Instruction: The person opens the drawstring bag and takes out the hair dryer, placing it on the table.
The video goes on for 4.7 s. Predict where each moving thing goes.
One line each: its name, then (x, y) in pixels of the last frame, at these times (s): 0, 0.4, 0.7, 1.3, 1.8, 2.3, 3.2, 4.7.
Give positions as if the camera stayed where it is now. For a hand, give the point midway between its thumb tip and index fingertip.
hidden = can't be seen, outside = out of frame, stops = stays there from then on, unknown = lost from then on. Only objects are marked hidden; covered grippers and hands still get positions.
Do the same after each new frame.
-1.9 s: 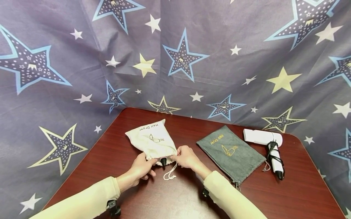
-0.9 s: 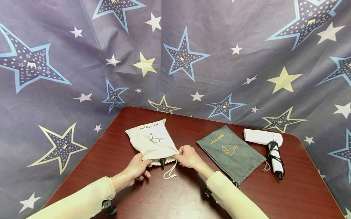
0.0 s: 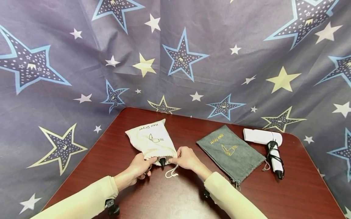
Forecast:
left hand: (151, 159) (149, 159) (147, 159) (144, 160) (141, 162) (142, 160) (137, 164) (137, 162)
right hand: (170, 159) (174, 157) (176, 155) (177, 155) (176, 155) (177, 155) (180, 152) (175, 154)

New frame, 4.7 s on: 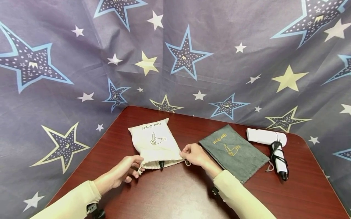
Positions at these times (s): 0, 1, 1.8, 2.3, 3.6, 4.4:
cream drawstring bag: (156, 142) (156, 143) (158, 145) (160, 148) stops
pink hair dryer with black cord: (162, 164) (162, 164) (162, 164) (162, 164) (186, 163) (182, 162)
left hand: (140, 161) (139, 168) (153, 173) (161, 175) (138, 130) (139, 136)
right hand: (177, 154) (180, 151) (184, 149) (185, 160) (183, 162) (181, 162)

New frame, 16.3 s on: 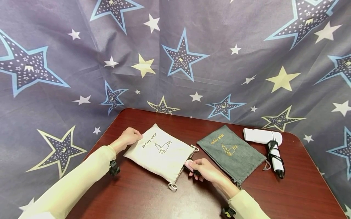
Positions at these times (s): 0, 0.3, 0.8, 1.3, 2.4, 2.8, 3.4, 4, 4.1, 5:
right hand: (184, 165) (185, 166) (186, 167) (188, 168) (191, 170) (191, 171) (192, 172) (194, 173) stops

